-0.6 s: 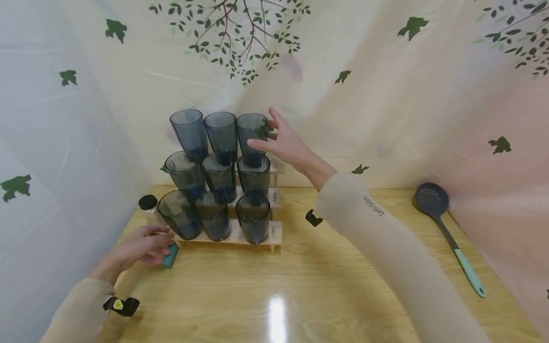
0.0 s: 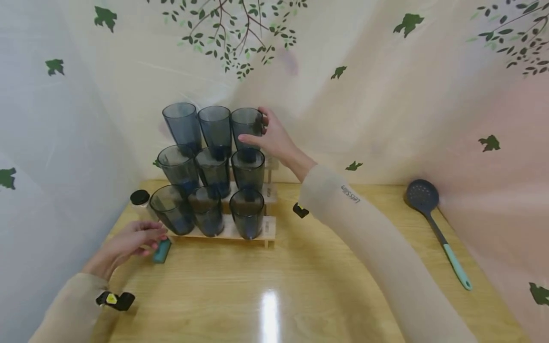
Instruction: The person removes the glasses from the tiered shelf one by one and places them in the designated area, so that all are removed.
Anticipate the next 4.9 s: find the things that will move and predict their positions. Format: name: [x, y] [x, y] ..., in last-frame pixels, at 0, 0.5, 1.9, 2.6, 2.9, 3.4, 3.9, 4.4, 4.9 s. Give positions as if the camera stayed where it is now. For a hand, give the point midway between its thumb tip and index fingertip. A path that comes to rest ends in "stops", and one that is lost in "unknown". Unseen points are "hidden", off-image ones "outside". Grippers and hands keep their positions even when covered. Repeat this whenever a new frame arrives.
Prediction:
smoky blue glass: [247, 131] [247, 130] [368, 170] [382, 187] [381, 187] [380, 185] [374, 183] stops
right hand: [251, 122] [250, 121] [374, 162] [393, 180] [392, 180] [392, 177] [355, 141] [269, 111] unknown

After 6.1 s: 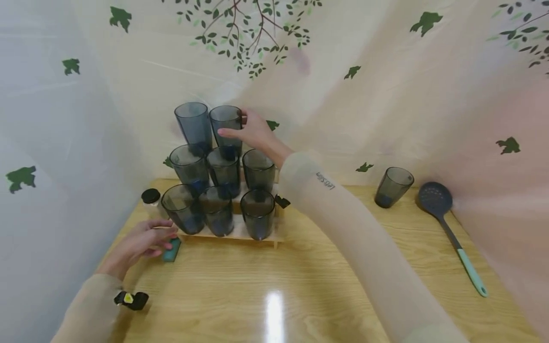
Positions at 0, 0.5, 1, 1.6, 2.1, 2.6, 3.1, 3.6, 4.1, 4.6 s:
smoky blue glass: [227, 131] [231, 129] [273, 125] [341, 153] [357, 181] stops
right hand: [229, 120] [234, 118] [277, 114] [345, 145] [364, 174] [366, 176] [366, 176] [367, 166] [336, 123] [263, 104]

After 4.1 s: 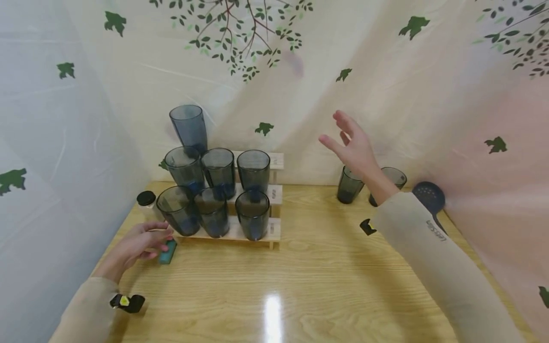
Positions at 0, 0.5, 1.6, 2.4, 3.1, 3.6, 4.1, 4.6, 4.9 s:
smoky blue glass: [190, 130] [190, 130] [189, 129] [189, 129] [213, 116] [280, 115] [323, 152] [325, 180] [322, 183]
right hand: [329, 125] [257, 106] [189, 120] [190, 117] [215, 102] [284, 104] [327, 143] [329, 173] [328, 176]

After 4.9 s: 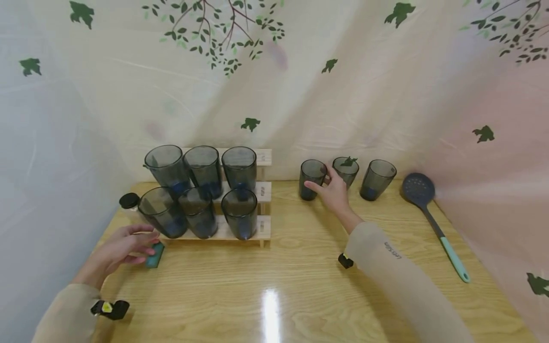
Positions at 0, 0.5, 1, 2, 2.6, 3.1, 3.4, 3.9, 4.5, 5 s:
smoky blue glass: [240, 168] [240, 168] [240, 168] [240, 168] [238, 170] [239, 169] [243, 171] [299, 173] [372, 193] [387, 199]
right hand: [317, 172] [314, 172] [313, 172] [278, 156] [241, 166] [242, 166] [247, 164] [300, 166] [375, 184] [395, 194]

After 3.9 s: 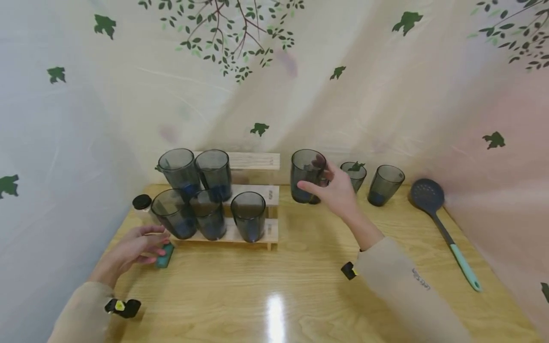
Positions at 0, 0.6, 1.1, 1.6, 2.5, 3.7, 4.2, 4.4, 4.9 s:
smoky blue glass: [307, 175] [380, 197] [395, 203] stops
smoky blue glass: [214, 172] [214, 172] [214, 172] [214, 172] [214, 172] [214, 172] [215, 173] [214, 173] [226, 166]
right hand: [308, 170] [383, 189] [403, 199] [403, 202] [383, 176] [220, 163] [216, 163] [215, 162] [229, 154]

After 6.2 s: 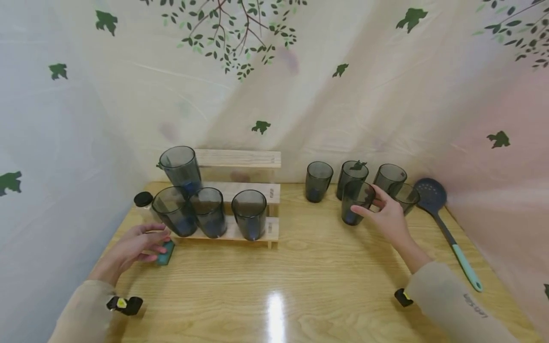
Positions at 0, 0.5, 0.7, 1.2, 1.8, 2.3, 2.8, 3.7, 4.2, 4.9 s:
smoky blue glass: [182, 170] [182, 170] [182, 170] [182, 170] [182, 170] [182, 170] [181, 169] [182, 170] [222, 158] [315, 182]
right hand: [365, 193] [364, 194] [364, 194] [364, 192] [308, 156] [214, 144] [180, 164] [184, 163] [227, 148] [322, 176]

